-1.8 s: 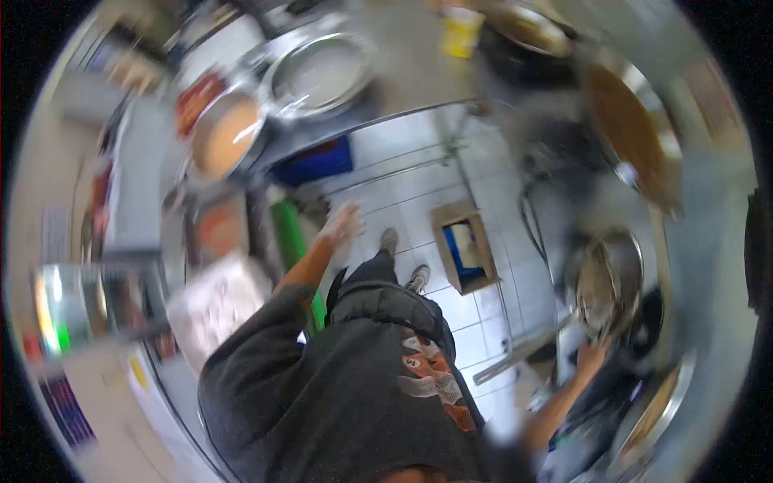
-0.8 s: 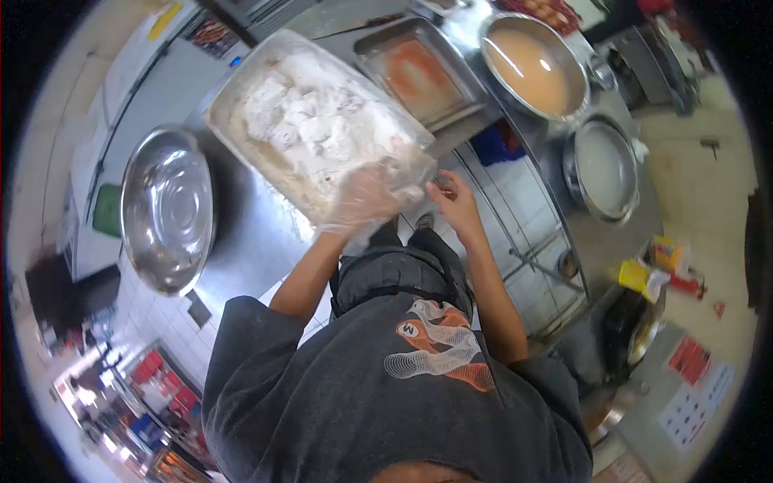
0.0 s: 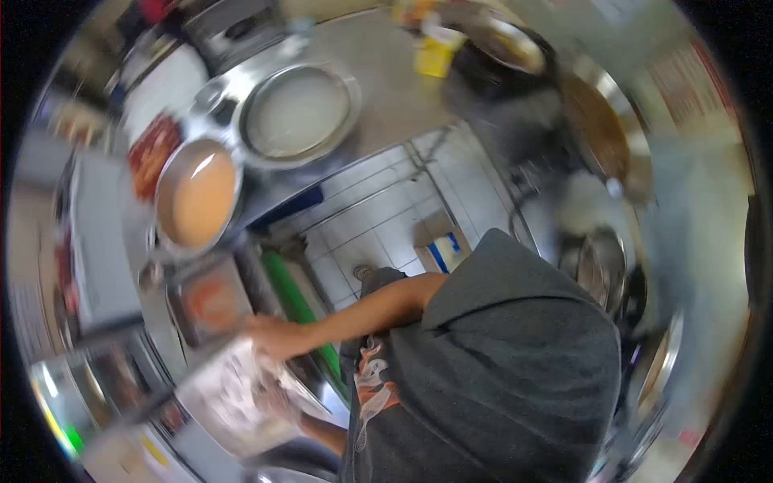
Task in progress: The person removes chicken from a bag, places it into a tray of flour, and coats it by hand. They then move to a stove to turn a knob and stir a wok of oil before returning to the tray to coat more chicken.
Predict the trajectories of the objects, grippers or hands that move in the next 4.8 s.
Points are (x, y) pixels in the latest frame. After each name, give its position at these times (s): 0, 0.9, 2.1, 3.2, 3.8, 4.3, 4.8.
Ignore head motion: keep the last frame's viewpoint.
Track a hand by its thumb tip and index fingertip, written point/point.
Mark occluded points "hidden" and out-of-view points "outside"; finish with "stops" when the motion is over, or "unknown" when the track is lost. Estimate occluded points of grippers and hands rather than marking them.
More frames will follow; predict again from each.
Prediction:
black stove knob: hidden (536, 196) (507, 169) (505, 171) (505, 172) (507, 181) hidden
left hand: (264, 372)/(266, 377) (291, 383)/(289, 383) (279, 362)/(269, 364) (273, 339)/(263, 340) (272, 343)/(262, 342) (291, 398)/(279, 393) (271, 394)/(273, 395)
right hand: (260, 353)/(254, 344) (277, 371)/(279, 368) (515, 181)/(513, 184) (517, 181)/(512, 182) (517, 182)/(512, 183) (517, 186)/(511, 184) (297, 324)/(293, 323)

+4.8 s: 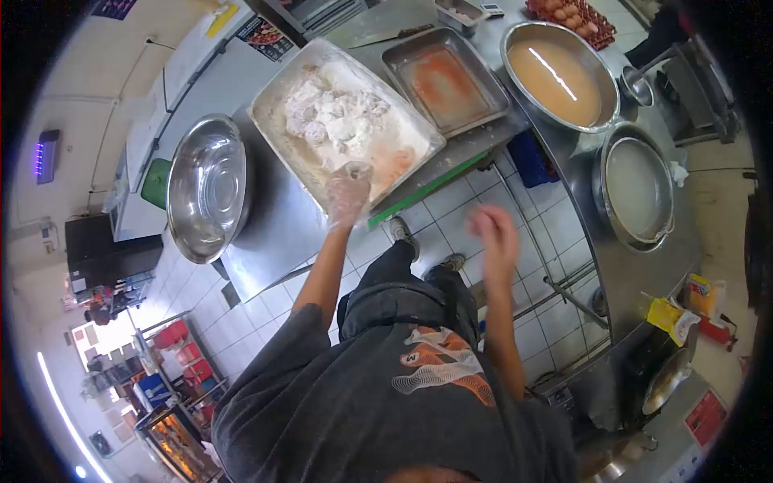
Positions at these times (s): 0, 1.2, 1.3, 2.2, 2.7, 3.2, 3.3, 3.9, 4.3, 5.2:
left hand: (369, 169)/(364, 169) (383, 164)/(381, 160) (384, 164)/(383, 160) (338, 142)/(351, 149) (342, 135)/(338, 136) (361, 164)/(356, 161) (364, 166)/(359, 160) (366, 169)/(365, 165) (359, 168)/(364, 165) (363, 175)/(357, 175)
right hand: (489, 221)/(486, 214) (401, 121)/(377, 130) (399, 121)/(379, 130) (378, 110)/(348, 125) (383, 116)/(355, 119) (375, 106)/(351, 118) (369, 107)/(346, 121) (379, 117)/(365, 122) (362, 113)/(356, 105) (341, 143)/(354, 115)

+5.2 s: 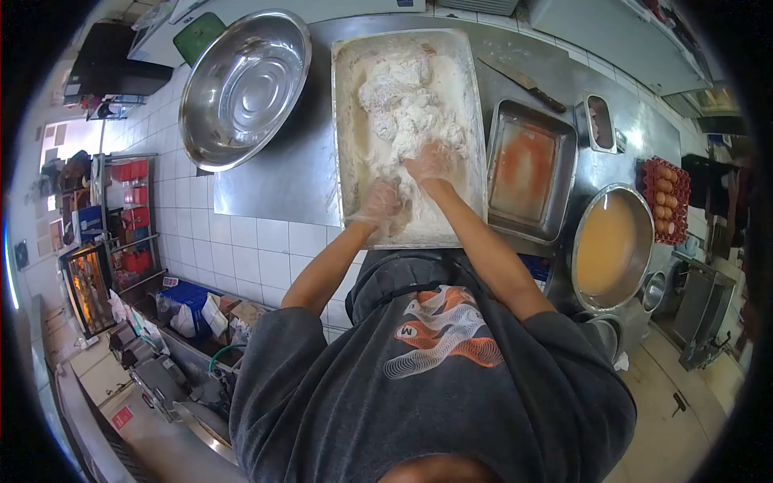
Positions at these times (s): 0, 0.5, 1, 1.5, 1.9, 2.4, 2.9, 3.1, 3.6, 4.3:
flour-coated chicken piece: (423, 150) (445, 149) (438, 149) (432, 170) (443, 177) (509, 224) (589, 374) (585, 368) hidden hidden
flour-coated chicken piece: (388, 184) (373, 182) (384, 177) (384, 172) (374, 161) (474, 203) (597, 366) hidden hidden hidden
left hand: (398, 198)/(393, 190) (382, 193)/(383, 185) (389, 190)/(394, 190) (390, 177)/(390, 173) (382, 172)/(391, 164) (471, 217)/(489, 216) (588, 367)/(589, 368) (585, 357)/(586, 355) (541, 261)/(539, 243) (387, 162)/(378, 158)
right hand: (402, 161)/(433, 139) (430, 162)/(444, 148) (432, 162)/(438, 153) (421, 180)/(441, 169) (430, 185)/(456, 182) (499, 237)/(506, 234) (585, 373)/(585, 369) (582, 368)/(585, 364) (578, 312)/(584, 299) (451, 153)/(459, 139)

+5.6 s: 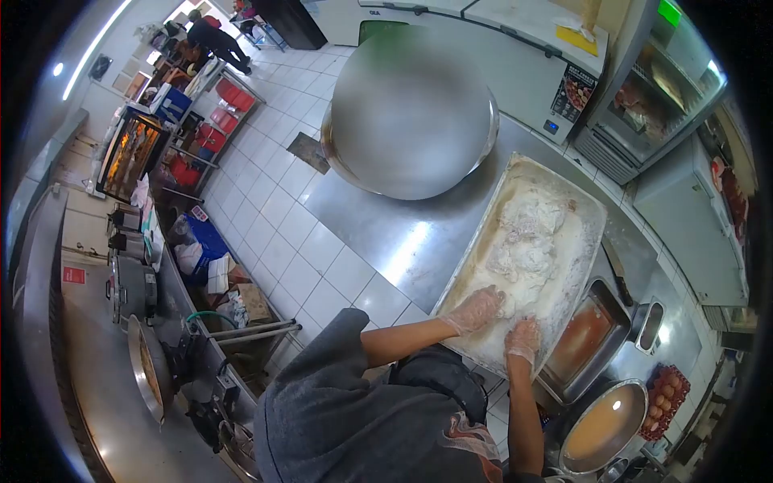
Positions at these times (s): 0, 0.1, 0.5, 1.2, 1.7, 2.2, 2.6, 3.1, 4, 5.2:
flour-coated chicken piece: (500, 303) (501, 300) (513, 300) (510, 308) (584, 471) outside outside hidden hidden hidden
flour-coated chicken piece: (527, 321) (528, 318) (531, 322) (529, 331) outside outside outside hidden hidden hidden
left hand: (496, 305)/(499, 297) (496, 304)/(498, 296) (509, 308)/(509, 299) (510, 320)/(507, 312) (580, 473)/(588, 468) outside outside (506, 300)/(510, 289) (506, 279)/(514, 267) (480, 299)/(484, 292)
right hand: (511, 333)/(523, 324) (513, 331)/(524, 323) (520, 331)/(540, 324) (526, 342)/(542, 336) outside outside outside (547, 362)/(559, 348) (550, 279)/(556, 273) (511, 344)/(517, 339)

